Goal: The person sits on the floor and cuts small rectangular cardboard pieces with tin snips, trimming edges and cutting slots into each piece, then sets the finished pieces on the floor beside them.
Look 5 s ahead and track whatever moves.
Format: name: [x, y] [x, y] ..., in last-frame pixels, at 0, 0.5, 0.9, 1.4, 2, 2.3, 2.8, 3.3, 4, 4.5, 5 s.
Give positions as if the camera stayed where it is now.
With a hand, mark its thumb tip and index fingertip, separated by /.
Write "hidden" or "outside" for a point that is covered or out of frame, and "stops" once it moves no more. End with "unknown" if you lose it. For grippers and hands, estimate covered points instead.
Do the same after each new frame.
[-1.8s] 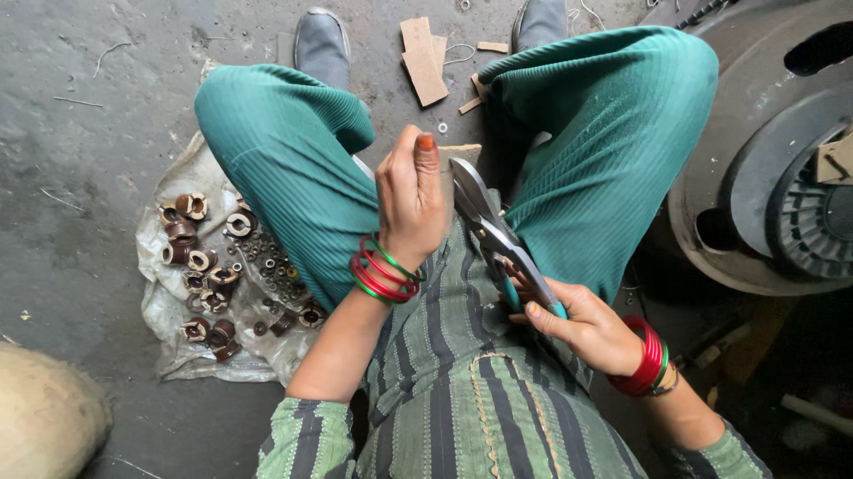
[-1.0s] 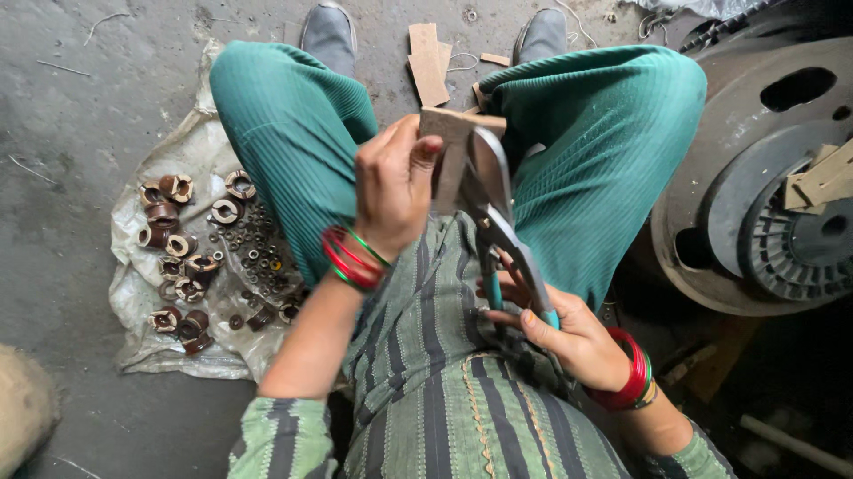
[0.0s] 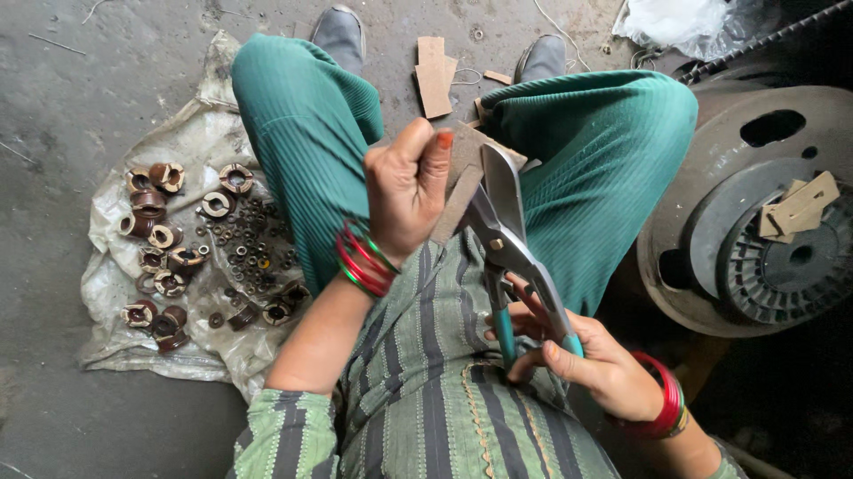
tin snips with teal handles: [505, 247] [513, 257] [518, 297] [500, 279] [550, 262] [633, 176] [586, 212] [492, 262] [471, 271] [476, 244] [465, 266]
slotted brown cardboard piece: [464, 166] [472, 176] [470, 216] [461, 199] [428, 177] [482, 257] [457, 184] [454, 129] [445, 172] [442, 131] [424, 139]
narrow cardboard strip: [457, 204] [465, 214] [444, 246] [416, 236] [379, 197] [443, 268] [410, 191] [374, 132] [359, 194] [378, 139] [418, 173]
left hand: [447, 125]/[425, 157] [460, 145]/[442, 163] [476, 191]/[449, 191] [475, 178]/[433, 174] [456, 123]/[430, 137] [517, 218]/[517, 199] [478, 209]/[476, 156] [482, 167]/[471, 104] [483, 228]/[483, 152] [454, 157]/[449, 101] [456, 217]/[465, 156]
right hand: [545, 348]/[512, 282] [552, 356]/[524, 305] [565, 388]/[532, 331] [529, 361]/[513, 352] [530, 337]/[526, 313] [531, 264]/[547, 243] [543, 323]/[527, 291] [538, 370]/[502, 299] [521, 350]/[481, 304] [507, 338]/[474, 289] [505, 345]/[458, 299]

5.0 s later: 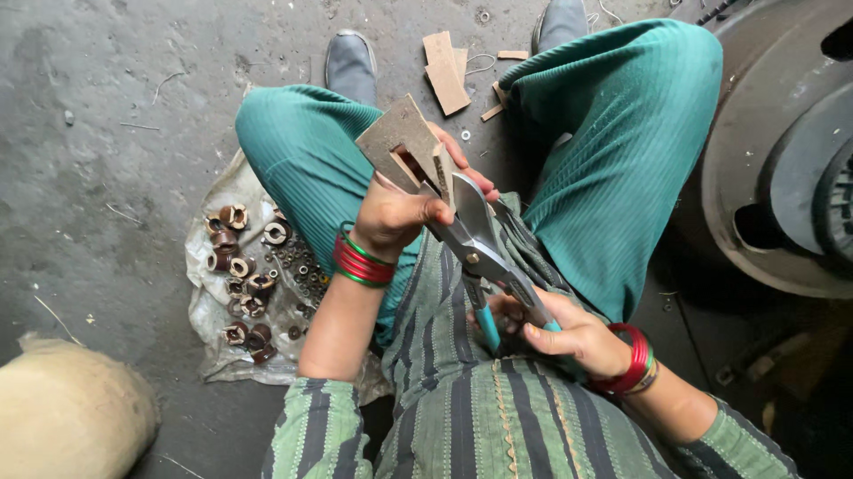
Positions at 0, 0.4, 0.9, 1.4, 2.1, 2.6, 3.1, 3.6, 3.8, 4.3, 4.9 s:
tin snips with teal handles: [481, 259] [474, 242] [619, 192] [571, 257] [588, 170] [532, 213] [538, 149] [521, 119] [524, 127] [522, 110] [666, 115]
slotted brown cardboard piece: [411, 150] [406, 125] [421, 59] outside outside stops
brown cardboard rectangle: [448, 88] [448, 88] [448, 88] [448, 88] [448, 88] [448, 88] [448, 88] [448, 88] [451, 80] [438, 93] [507, 192]
narrow cardboard strip: [443, 173] [433, 141] hidden hidden [425, 113] stops
left hand: [446, 219]/[452, 158] [449, 183]/[451, 135] [451, 58]/[448, 40] outside [607, 237]/[614, 210] [546, 263]/[560, 249] [537, 198]/[532, 178] [489, 96]/[521, 110] [463, 57]/[440, 82] [458, 61]/[448, 68] [505, 199]/[513, 172]
right hand: [527, 332]/[483, 291] [501, 312]/[473, 307] [573, 292]/[563, 274] [547, 316]/[549, 315] [594, 286]/[663, 214] [536, 178]/[564, 182] [551, 133]/[540, 156] [498, 185]/[505, 162] [501, 196]/[500, 185] [496, 178]/[493, 167] [540, 206]/[562, 175]

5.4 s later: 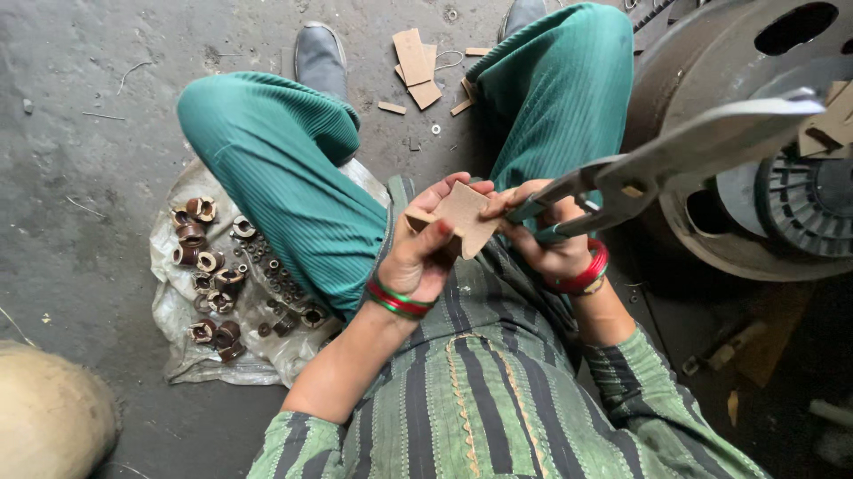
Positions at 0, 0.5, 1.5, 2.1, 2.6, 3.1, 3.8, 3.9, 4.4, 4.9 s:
tin snips with teal handles: [626, 184] [534, 205] [473, 173] [422, 202] [433, 199] [456, 222] [453, 222] [462, 226] [468, 237] [469, 251]
brown cardboard rectangle: [460, 220] [454, 308] [392, 62] [362, 116] [387, 131] [406, 153] [395, 140] [406, 143] [423, 160] [420, 165]
left hand: [441, 228]/[466, 178] [470, 314]/[470, 290] [416, 44]/[396, 45] [362, 81]/[349, 101] [381, 104]/[371, 121] [405, 130]/[389, 143] [400, 118]/[383, 131] [400, 145]/[391, 139] [422, 155]/[411, 156] [420, 162]/[407, 162]
right hand: [503, 224]/[516, 200] [523, 295]/[508, 262] [495, 265]/[482, 213] [455, 282]/[438, 253] [457, 290]/[451, 229] [469, 288]/[455, 213] [471, 300]/[447, 233] [477, 304]/[455, 242] [490, 316]/[466, 245] [495, 329]/[480, 268]

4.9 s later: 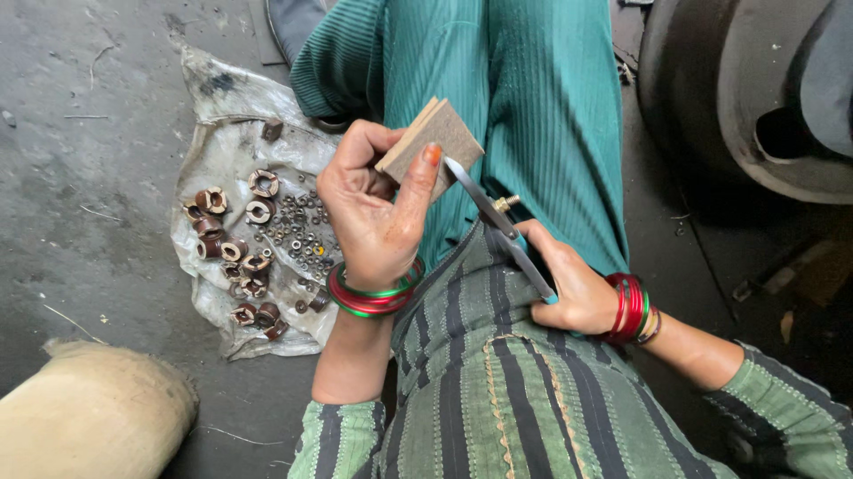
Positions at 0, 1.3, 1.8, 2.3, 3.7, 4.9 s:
tin snips with teal handles: [498, 221] [553, 277] [539, 318] [514, 324] [493, 240] [543, 301]
brown cardboard rectangle: [432, 149] [420, 339] [427, 422] [402, 415] [446, 154] [429, 384]
left hand: [432, 149]/[416, 151] [321, 337]/[384, 326] [391, 437]/[399, 422] [363, 425]/[380, 417] [443, 146]/[431, 156] [437, 399]/[424, 372]
right hand: [535, 305]/[512, 239] [615, 230]/[672, 215] [573, 254]/[618, 204] [536, 296]/[594, 243] [515, 296]/[512, 224] [574, 263]/[635, 228]

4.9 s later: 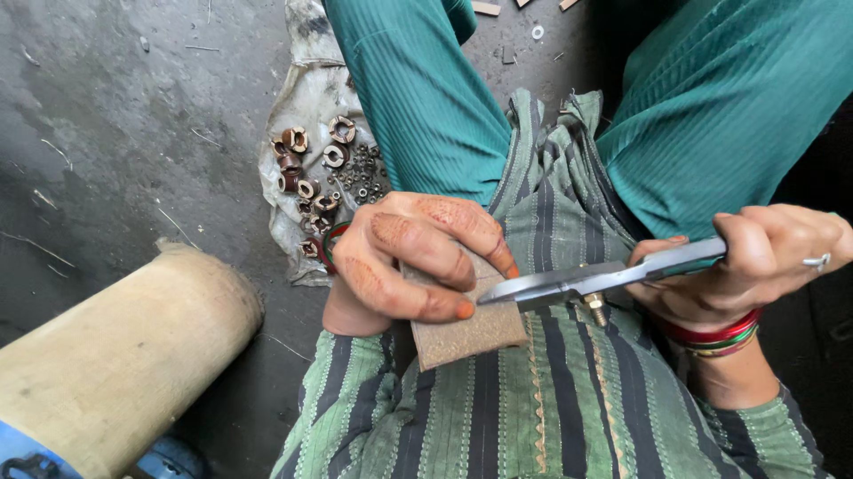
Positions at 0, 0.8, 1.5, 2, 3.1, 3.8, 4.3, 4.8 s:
tin snips with teal handles: [596, 279] [578, 147] [554, 84] [552, 74] [584, 151] [576, 146] [577, 129] [582, 141]
brown cardboard rectangle: [467, 319] [533, 43] outside outside [519, 8] [537, 35] [531, 14] [530, 34]
left hand: [471, 333]/[464, 309] [627, 142]/[624, 151] [610, 76]/[605, 100] [597, 69]/[593, 97] outside/[489, 5] outside/[516, 31] outside/[511, 13] outside/[499, 55]
right hand: [638, 246]/[717, 219] [573, 238]/[629, 158] [568, 179]/[605, 138] [566, 172]/[603, 132] [649, 299]/[590, 212] [632, 288]/[617, 267] [616, 264]/[608, 247] [602, 263]/[597, 244]

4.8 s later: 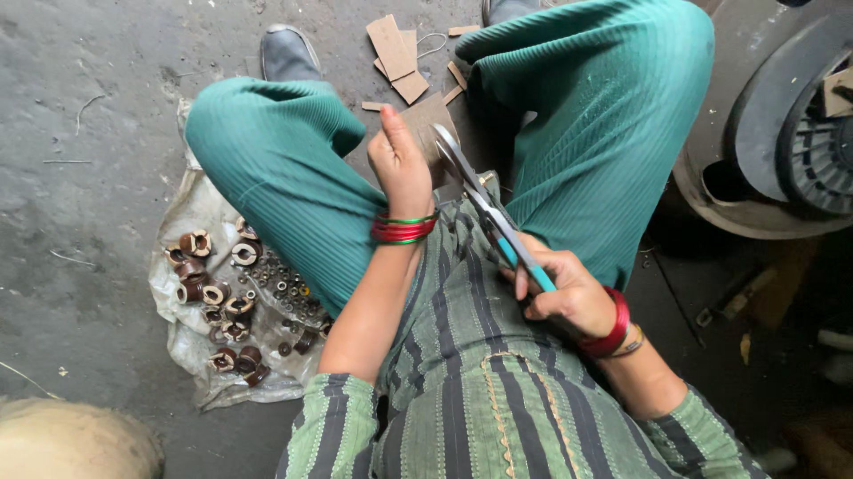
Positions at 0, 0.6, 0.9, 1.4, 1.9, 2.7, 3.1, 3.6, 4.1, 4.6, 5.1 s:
tin snips with teal handles: [488, 213] [505, 233] [503, 246] [511, 260] [498, 271] [491, 278] [486, 242] [493, 204] [502, 225] [512, 256] [511, 264]
brown cardboard rectangle: [426, 133] [442, 171] [445, 194] [457, 217] [446, 230] [442, 235] [436, 186] [449, 126] [473, 173] [477, 182] [474, 187]
left hand: [385, 109]/[404, 151] [412, 160]/[429, 190] [409, 186]/[430, 220] [417, 206]/[442, 230] [404, 223]/[440, 240] [405, 234]/[440, 231] [389, 160]/[411, 194] [427, 81]/[427, 109] [436, 119]/[447, 161] [464, 132]/[451, 169] [469, 136]/[450, 175]
right hand: [530, 312]/[521, 297] [543, 314]/[539, 306] [533, 308]/[515, 296] [512, 297]/[513, 285] [499, 303]/[498, 292] [501, 307]/[497, 296] [497, 293]/[502, 267] [530, 307]/[497, 242] [536, 324]/[501, 258] [555, 350]/[508, 295] [533, 318]/[528, 326]

